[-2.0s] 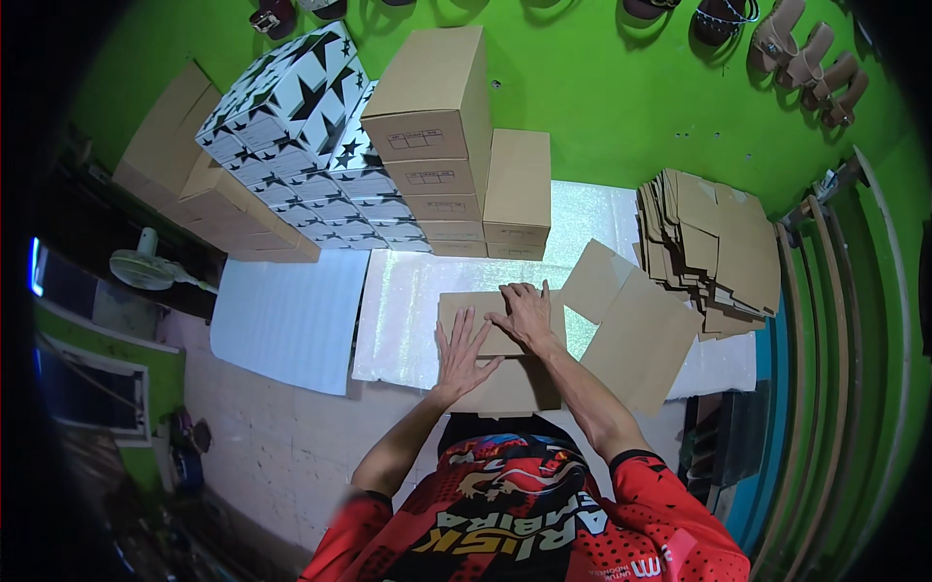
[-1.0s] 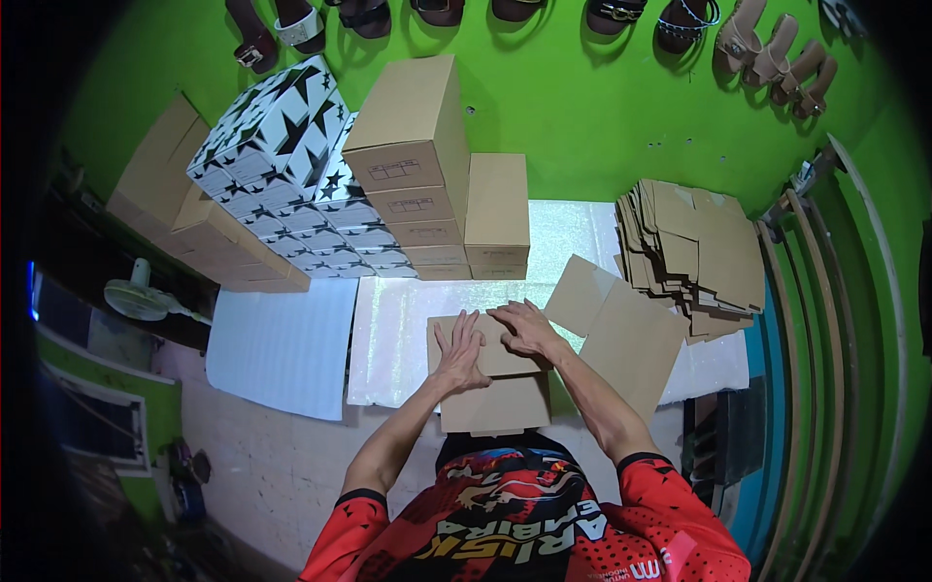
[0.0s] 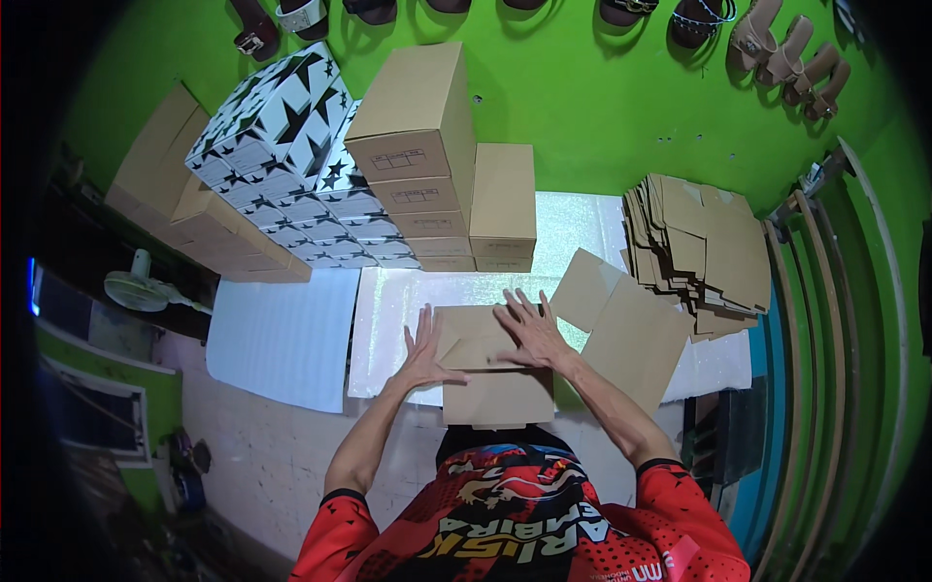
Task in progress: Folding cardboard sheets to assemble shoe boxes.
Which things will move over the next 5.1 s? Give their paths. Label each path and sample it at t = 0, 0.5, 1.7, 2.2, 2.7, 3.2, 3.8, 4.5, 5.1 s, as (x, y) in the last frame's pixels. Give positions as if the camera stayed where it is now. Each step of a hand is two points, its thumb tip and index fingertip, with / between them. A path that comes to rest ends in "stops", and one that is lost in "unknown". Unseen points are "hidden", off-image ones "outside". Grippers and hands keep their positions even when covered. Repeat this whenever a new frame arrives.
brown cardboard shoe box: (494, 359) (490, 364) (489, 360) (482, 333) (489, 333) (496, 336) (491, 335) (495, 334) (491, 345)
left hand: (469, 386)/(441, 310) (449, 327)/(423, 316) (418, 308)/(426, 329) (415, 332)/(417, 321) (431, 400)/(428, 377) (434, 346)/(426, 326) (452, 382)/(423, 349) (425, 330)/(425, 318) (424, 329)/(430, 321)
right hand: (493, 356)/(502, 303) (528, 307)/(544, 295) (556, 307)/(558, 316) (554, 326)/(555, 304) (553, 391)/(551, 367) (555, 339)/(557, 318) (543, 377)/(565, 335) (561, 320)/(561, 309) (550, 324)/(549, 318)

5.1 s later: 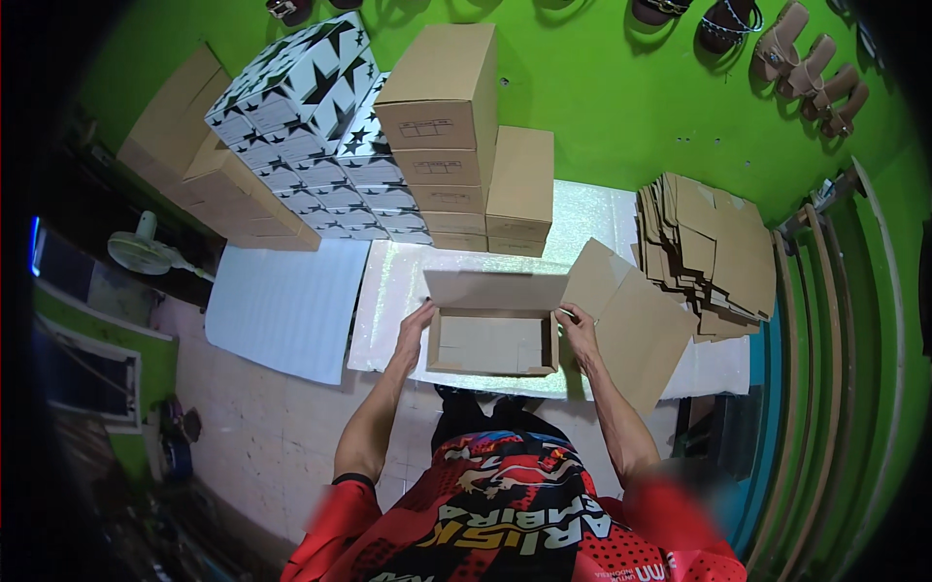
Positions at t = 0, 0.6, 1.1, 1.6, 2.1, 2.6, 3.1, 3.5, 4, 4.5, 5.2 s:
brown cardboard shoe box: (494, 327) (495, 307) (496, 310) (488, 315) (490, 337) (488, 336) (489, 332) (488, 334) (479, 331) (491, 331) (505, 321)
left hand: (427, 307)/(434, 300) (424, 277)/(414, 268) (468, 262)/(440, 254) (422, 274)/(412, 262) (457, 369)/(448, 327) (482, 376)/(485, 329) (480, 370)/(481, 327) (492, 372)/(489, 325) (480, 364)/(481, 324) (462, 355)/(473, 327) (493, 398)/(498, 369)
right hand: (554, 310)/(553, 304) (563, 278)/(560, 280) (538, 252)/(545, 252) (572, 271)/(559, 272) (525, 366)/(533, 329) (495, 377)/(494, 331) unknown

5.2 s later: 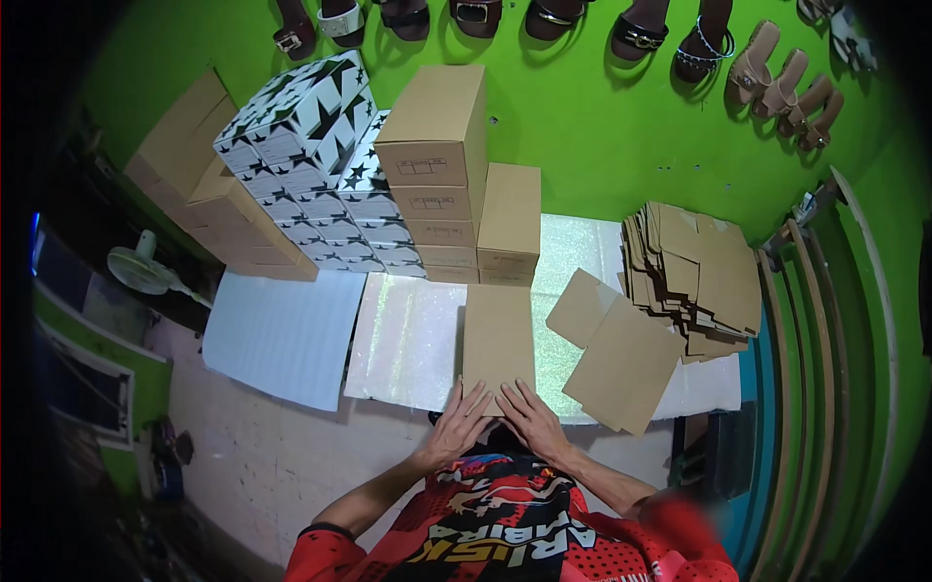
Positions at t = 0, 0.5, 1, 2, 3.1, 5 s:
brown cardboard shoe box: (498, 349) (519, 206) (512, 187) stops
brown cardboard shoe box: (616, 352) (616, 352) (616, 352) (619, 359) (547, 379) (505, 380)
left hand: (488, 422)/(492, 394) (497, 286)/(504, 253) (470, 270)/(486, 225) (487, 367)/(501, 325) (503, 345)/(475, 320) (450, 342)/(446, 323)
right hand: (506, 422)/(498, 396) (523, 284)/(517, 255) (536, 247)/(512, 218) (571, 364)/(595, 350) (586, 357)/(591, 355) (490, 411)/(504, 376)

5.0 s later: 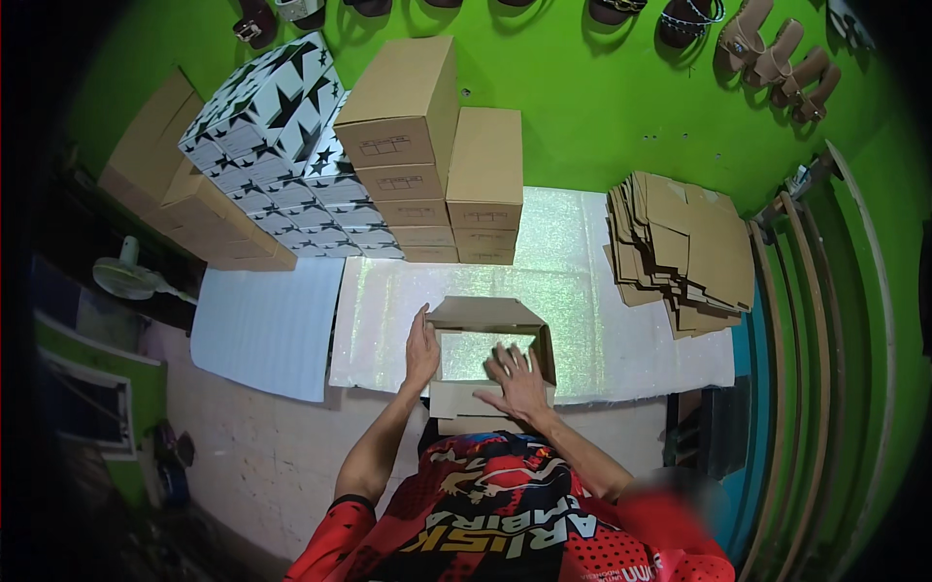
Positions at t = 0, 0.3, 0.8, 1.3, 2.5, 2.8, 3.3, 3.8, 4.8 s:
left hand: (432, 324)/(427, 304) (450, 328)/(414, 299) (471, 346)/(461, 310) (476, 342)/(459, 310) (466, 340)/(449, 309) (460, 338)/(442, 307) (459, 326)/(442, 297) (451, 332)/(433, 306) (439, 326)/(427, 302)
right hand: (475, 394)/(489, 357) (479, 378)/(488, 346) (505, 345)/(530, 312) (503, 381)/(512, 347) (537, 334)/(561, 302) (496, 362)/(501, 325) (537, 350)/(560, 317) (530, 348)/(555, 317) (517, 353)/(513, 330)

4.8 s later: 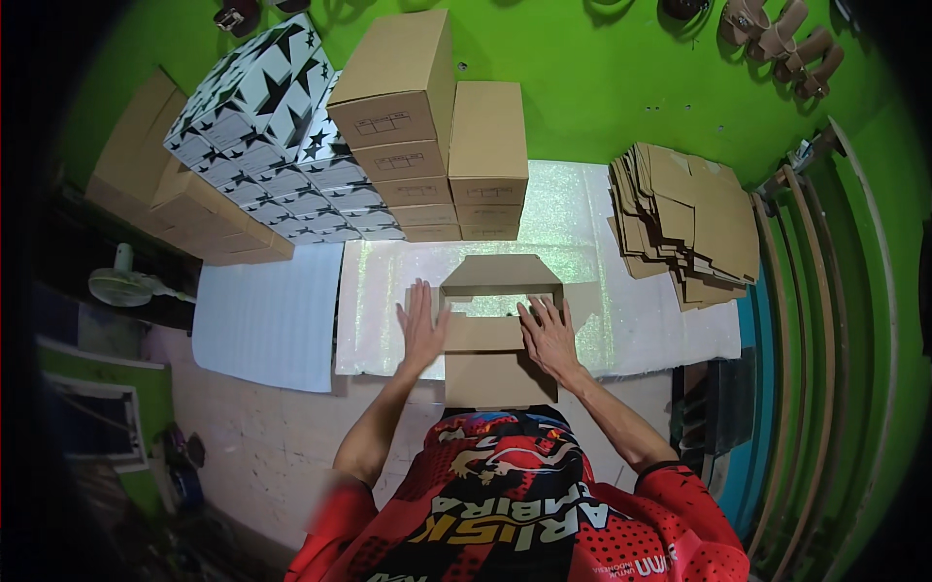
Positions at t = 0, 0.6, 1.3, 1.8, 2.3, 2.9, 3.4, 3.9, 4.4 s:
left hand: (448, 305)/(435, 281) (487, 330)/(480, 299) (487, 366)/(485, 326) (519, 365)/(515, 315) (529, 351)/(520, 304) (520, 352)/(520, 308) (502, 346)/(513, 302) (450, 331)/(421, 300) (476, 338)/(468, 295)
right hand: (528, 331)/(524, 306) (516, 355)/(531, 321) (508, 357)/(516, 321) (525, 356)/(541, 319) (541, 341)/(572, 311) (514, 338)/(536, 302) (497, 345)/(511, 309) (473, 348)/(488, 302) (472, 344)/(490, 303)

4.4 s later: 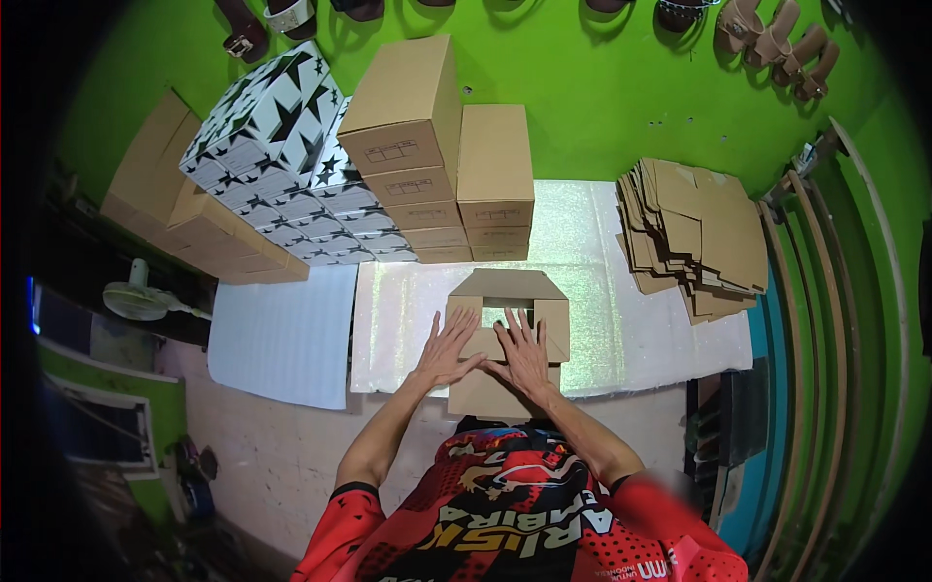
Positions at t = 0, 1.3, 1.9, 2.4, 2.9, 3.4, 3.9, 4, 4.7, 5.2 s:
left hand: (486, 358)/(477, 315) (492, 364)/(480, 319) (487, 362)/(473, 331) (500, 365)/(491, 330) (499, 367)/(490, 332) (513, 364)/(506, 322) (486, 374)/(485, 297) (479, 372)/(485, 298) (485, 348)/(459, 305) (488, 359)/(459, 322)
right hand: (483, 363)/(499, 323) (539, 319)/(561, 286) (539, 325)/(538, 315) (515, 323)/(531, 301) (515, 320)/(531, 295) (507, 315)/(521, 288) (517, 371)/(512, 308) (520, 373)/(511, 310) (521, 354)/(536, 314) (514, 364)/(517, 331)

